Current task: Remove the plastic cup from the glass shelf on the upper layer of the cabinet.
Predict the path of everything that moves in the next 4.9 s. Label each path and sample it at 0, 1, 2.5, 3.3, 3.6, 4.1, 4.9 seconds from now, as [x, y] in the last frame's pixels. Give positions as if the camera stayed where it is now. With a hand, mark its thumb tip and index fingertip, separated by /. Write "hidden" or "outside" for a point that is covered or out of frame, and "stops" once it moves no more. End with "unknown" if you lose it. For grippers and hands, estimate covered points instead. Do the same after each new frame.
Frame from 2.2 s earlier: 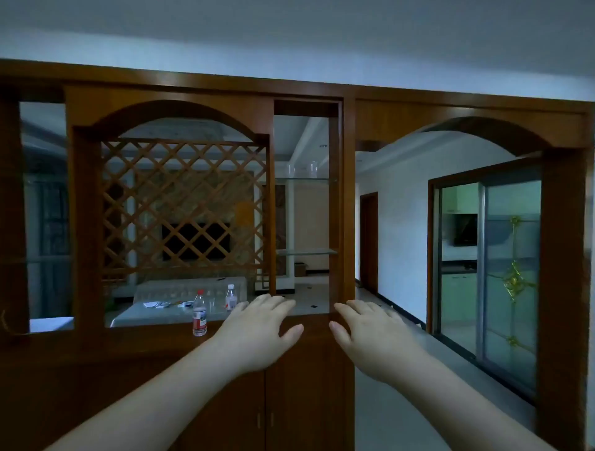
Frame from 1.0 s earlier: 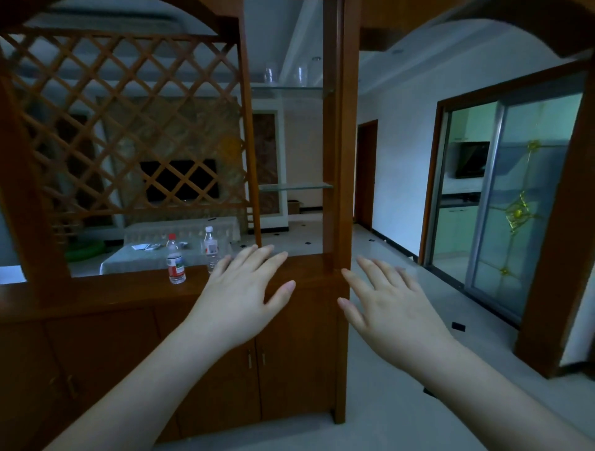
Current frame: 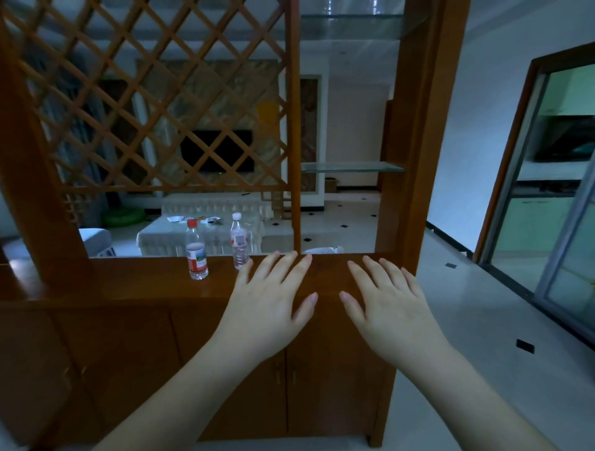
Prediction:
clear plastic cup: [376, 6] [376, 6] [376, 6] [376, 6] [376, 6] outside [368, 11]
left hand: [318, 291]/[310, 251] [358, 196]/[351, 178] [336, 75]/[337, 63] [363, 12]/[360, 1] [360, 13]/[356, 3] [357, 26]/[355, 17] [370, 35]/[362, 23]
right hand: [341, 290]/[350, 259] [372, 196]/[375, 187] [349, 70]/[348, 57] outside outside outside outside

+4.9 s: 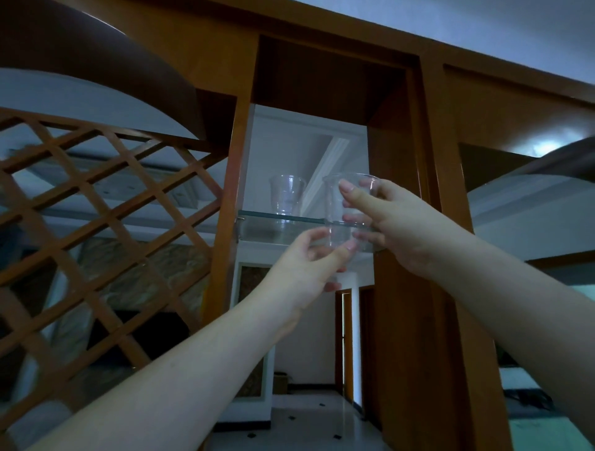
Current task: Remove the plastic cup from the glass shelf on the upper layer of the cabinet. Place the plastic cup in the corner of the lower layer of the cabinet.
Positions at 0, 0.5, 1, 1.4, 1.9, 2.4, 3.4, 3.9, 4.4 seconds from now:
clear plastic cup: [351, 210] [347, 276] [372, 371] outside outside outside hidden hidden hidden
left hand: [359, 244]/[334, 225] [366, 323]/[345, 289] [405, 437]/[370, 374] outside outside outside unknown
right hand: [338, 186]/[355, 179] [347, 243]/[350, 234] [386, 335]/[375, 312] outside/[449, 409] outside unknown

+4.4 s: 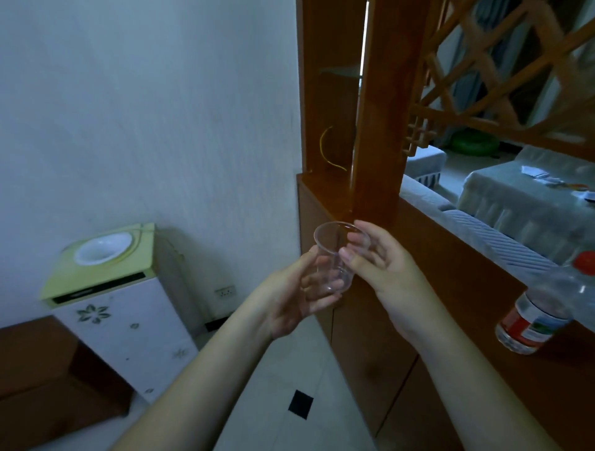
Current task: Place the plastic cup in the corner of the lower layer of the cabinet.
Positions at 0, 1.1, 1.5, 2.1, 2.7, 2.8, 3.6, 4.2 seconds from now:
clear plastic cup: [337, 255] [261, 191] [281, 169] [292, 162] [291, 158] [294, 160] [315, 168] [317, 169]
left hand: [323, 249]/[336, 263] [250, 187]/[263, 201] [272, 166]/[281, 174] [283, 162]/[290, 169] [286, 159]/[292, 163] [289, 160]/[295, 164] [309, 163]/[315, 168] [309, 160]/[317, 164]
right hand: [345, 255]/[353, 218] [251, 180]/[268, 165] [276, 160]/[289, 150] [287, 150]/[297, 143] [281, 149]/[295, 139] [284, 151]/[298, 142] [310, 164]/[322, 155] [314, 164]/[326, 159]

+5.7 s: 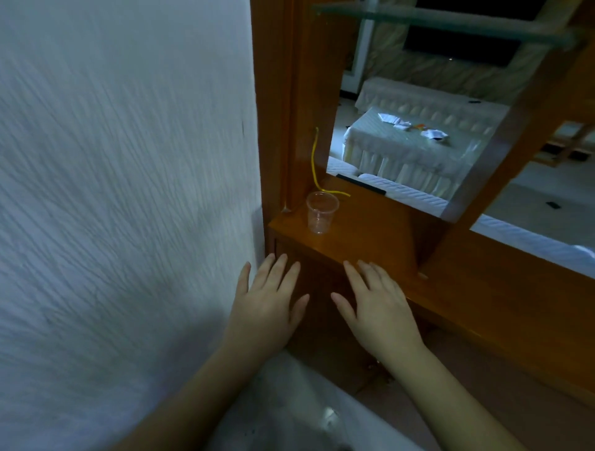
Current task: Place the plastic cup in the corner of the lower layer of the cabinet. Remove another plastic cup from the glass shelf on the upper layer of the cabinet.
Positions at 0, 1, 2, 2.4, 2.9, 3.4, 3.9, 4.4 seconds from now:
left hand: [305, 295]/[293, 267] outside outside unknown
right hand: [334, 291]/[347, 258] outside unknown

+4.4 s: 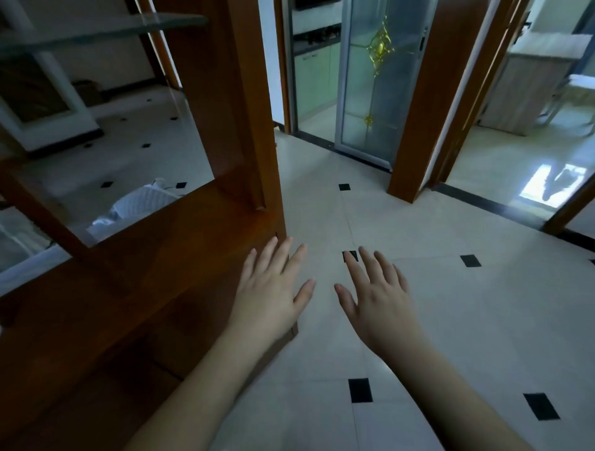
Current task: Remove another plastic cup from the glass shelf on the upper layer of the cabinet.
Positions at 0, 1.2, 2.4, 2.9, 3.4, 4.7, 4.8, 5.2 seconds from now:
left hand: [314, 275]/[303, 240] [180, 228]/[167, 202] [137, 76]/[102, 51] outside outside unknown
right hand: [338, 285]/[351, 256] [198, 222]/[203, 201] [148, 77]/[139, 51] outside outside unknown

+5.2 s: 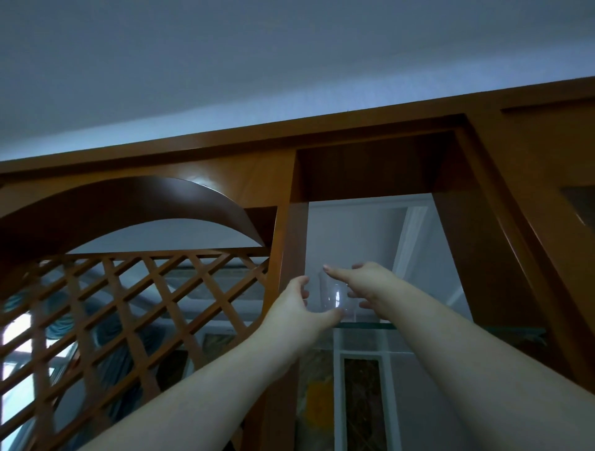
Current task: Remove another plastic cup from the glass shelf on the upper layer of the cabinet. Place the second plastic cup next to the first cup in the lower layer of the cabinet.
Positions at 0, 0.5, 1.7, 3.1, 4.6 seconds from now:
clear plastic cup: [338, 295] [338, 266] outside hidden hidden
left hand: [344, 307]/[309, 268] [361, 284]/[323, 260] outside/[410, 426] unknown
right hand: [320, 265]/[349, 269] [325, 232]/[350, 222] [456, 432]/[411, 362] unknown

